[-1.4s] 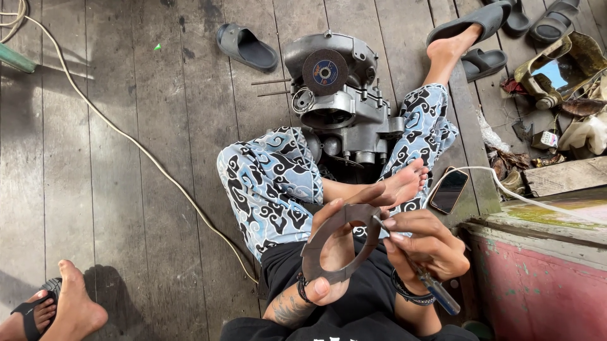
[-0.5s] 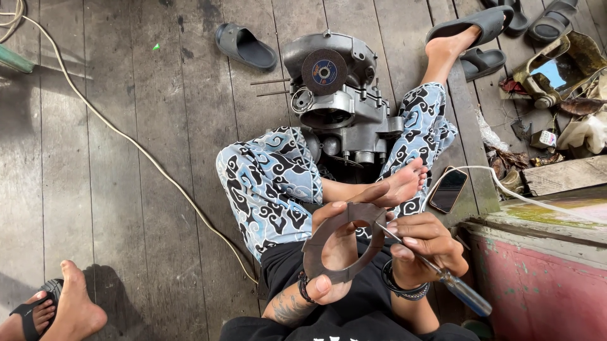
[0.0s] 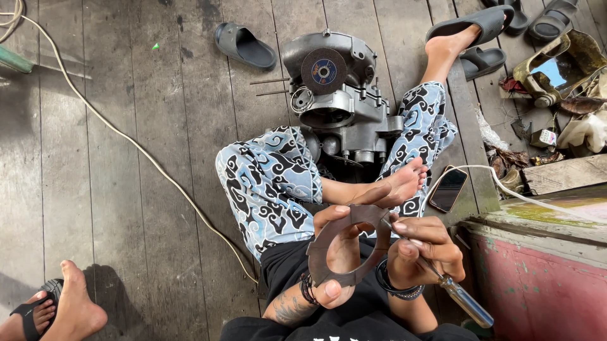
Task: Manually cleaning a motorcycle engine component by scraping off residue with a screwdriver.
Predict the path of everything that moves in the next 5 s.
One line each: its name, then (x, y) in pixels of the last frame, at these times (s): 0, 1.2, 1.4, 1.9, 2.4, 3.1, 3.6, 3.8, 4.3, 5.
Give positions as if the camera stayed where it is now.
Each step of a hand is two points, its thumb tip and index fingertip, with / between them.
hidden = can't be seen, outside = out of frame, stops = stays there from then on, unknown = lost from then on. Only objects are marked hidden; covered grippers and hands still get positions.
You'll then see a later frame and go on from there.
ring-shaped clutch plate: (348, 246) (347, 253) (347, 253) (348, 252) (347, 253) (347, 247) (343, 240) (341, 243) (341, 244) (345, 205)
flathead screwdriver: (439, 276) (439, 280) (441, 276) (449, 273) (444, 278) (443, 276) (435, 262) (425, 264) (424, 267) (430, 268)
left hand: (338, 285)/(346, 209) (343, 289)/(340, 227) (341, 287)/(340, 226) (343, 286)/(345, 225) (339, 284)/(340, 225) (333, 281)/(337, 215) (322, 273)/(337, 204) (326, 275)/(337, 211) (326, 280)/(337, 208) (300, 190)/(379, 159)
right hand: (409, 243)/(422, 248) (410, 249)/(413, 251) (417, 244)/(422, 247) (421, 238)/(428, 244) (417, 245)/(423, 248) (417, 240)/(423, 247) (419, 244)/(414, 234) (404, 244)/(398, 231) (392, 236)/(405, 233) (386, 246)/(385, 242)

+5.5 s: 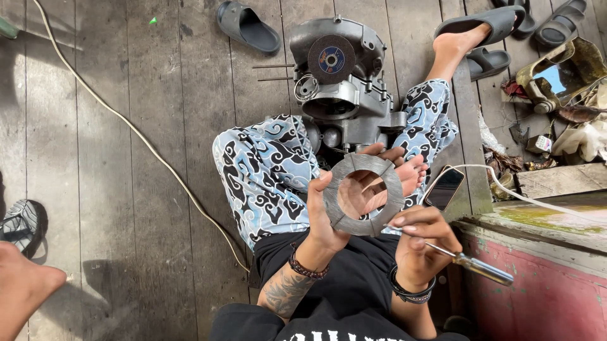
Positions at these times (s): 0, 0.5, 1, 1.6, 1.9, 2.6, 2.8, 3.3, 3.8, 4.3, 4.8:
ring-shaped clutch plate: (362, 194) (357, 192) (346, 196) (367, 201) (374, 202) (393, 198) (390, 208) (368, 199) (395, 188) (387, 197) (377, 191)
flathead screwdriver: (451, 255) (422, 263) (418, 259) (421, 247) (423, 257) (444, 255) (444, 256) (446, 293) (426, 290) (422, 286) (397, 284)
left hand: (328, 175)/(381, 142) (318, 176)/(389, 135) (313, 157)/(393, 144) (334, 163)/(395, 155) (332, 186)/(403, 149) (358, 188)/(355, 144) (349, 204)/(398, 158) (323, 194)/(389, 150) (352, 185)/(421, 132) (346, 188)/(411, 145) (341, 180)/(400, 139)
right hand: (414, 239)/(409, 235) (389, 246)/(379, 240) (405, 244)/(401, 230) (395, 221)/(413, 224) (410, 235)/(416, 230) (424, 221)/(424, 206) (427, 229)/(420, 217) (425, 255)/(411, 245) (380, 253)/(391, 254) (390, 254)/(403, 252) (368, 255)/(366, 245)

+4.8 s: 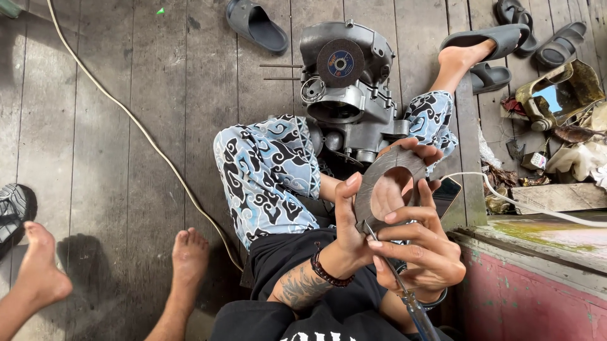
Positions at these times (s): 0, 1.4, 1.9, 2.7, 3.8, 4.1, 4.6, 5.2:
ring-shaped clutch plate: (390, 192) (377, 196) (370, 200) (371, 205) stops
flathead screwdriver: (401, 285) (420, 278) (415, 284) (420, 279) (419, 287) (419, 284) (417, 290) (414, 291)
left hand: (356, 178)/(416, 142) (337, 199)/(386, 144) (327, 209)/(373, 151) (331, 215)/(376, 160) (330, 226)/(373, 165) (331, 220)/(377, 160) (327, 220)/(376, 162) (326, 220)/(372, 165)
right hand: (372, 255)/(373, 245) (378, 249)/(396, 259) (373, 261)/(393, 270) (378, 255)/(398, 268) (376, 267)/(397, 274) (379, 260)/(395, 271) (374, 270)/(393, 275) (367, 269)/(388, 279)

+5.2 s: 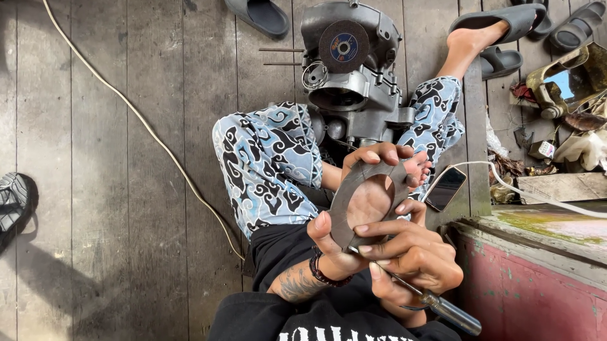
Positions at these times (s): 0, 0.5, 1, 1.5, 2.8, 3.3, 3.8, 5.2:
ring-shaped clutch plate: (370, 204) (373, 203) (378, 201) (383, 210) (386, 198) (378, 193) (380, 199) (375, 198)
flathead screwdriver: (416, 291) (418, 288) (418, 289) (423, 280) (408, 288) (405, 285) (417, 285) (411, 286)
left hand: (327, 219)/(375, 161) (332, 218)/(384, 159) (337, 211)/(391, 158) (349, 231)/(401, 170) (345, 186)/(408, 150) (337, 191)/(393, 146) (346, 206)/(395, 155) (344, 207)/(389, 156)
right hand: (369, 268)/(390, 278) (376, 259)/(394, 270) (378, 261)/(394, 272) (387, 248)/(405, 264) (372, 255)/(382, 261) (369, 253)/(379, 264) (385, 265)/(395, 267) (373, 267)/(389, 274)

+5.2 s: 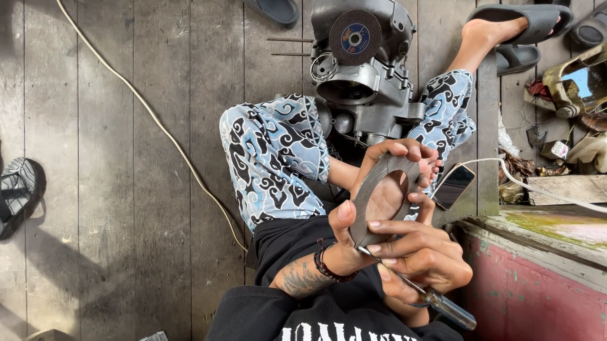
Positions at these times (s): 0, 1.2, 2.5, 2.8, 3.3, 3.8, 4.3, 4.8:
flathead screwdriver: (418, 289) (419, 286) (416, 287) (418, 285) (422, 280) (416, 282) (420, 275) (414, 277)
left hand: (352, 207)/(401, 155) (346, 200)/(400, 151) (341, 205)/(395, 155) (346, 208)/(397, 155) (340, 202)/(396, 147) (338, 196)/(394, 145) (343, 202)/(393, 147) (339, 192)/(397, 148)
right hand: (380, 268)/(395, 275) (380, 257)/(397, 269) (377, 258)/(393, 271) (380, 252)/(397, 267) (385, 244)/(399, 260) (379, 250)/(394, 262) (385, 242)/(399, 253) (381, 252)/(394, 254)

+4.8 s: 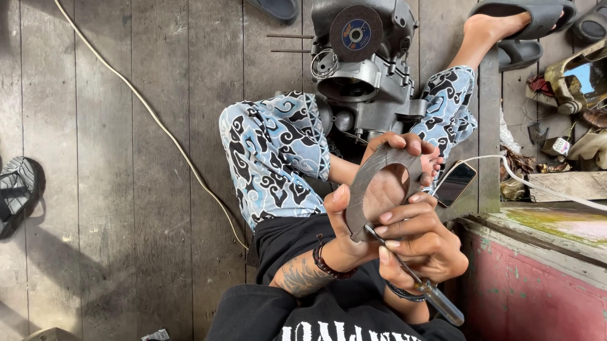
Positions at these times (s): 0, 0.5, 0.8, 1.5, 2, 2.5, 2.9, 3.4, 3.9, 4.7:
right hand: (382, 252)/(395, 254) (374, 254)/(384, 258) (376, 253)/(386, 259) (367, 257)/(378, 265) (380, 259)/(392, 264) (373, 262)/(387, 266) (376, 255)/(391, 265) (374, 261)/(390, 267) (372, 264)/(393, 272) (374, 256)/(388, 264)

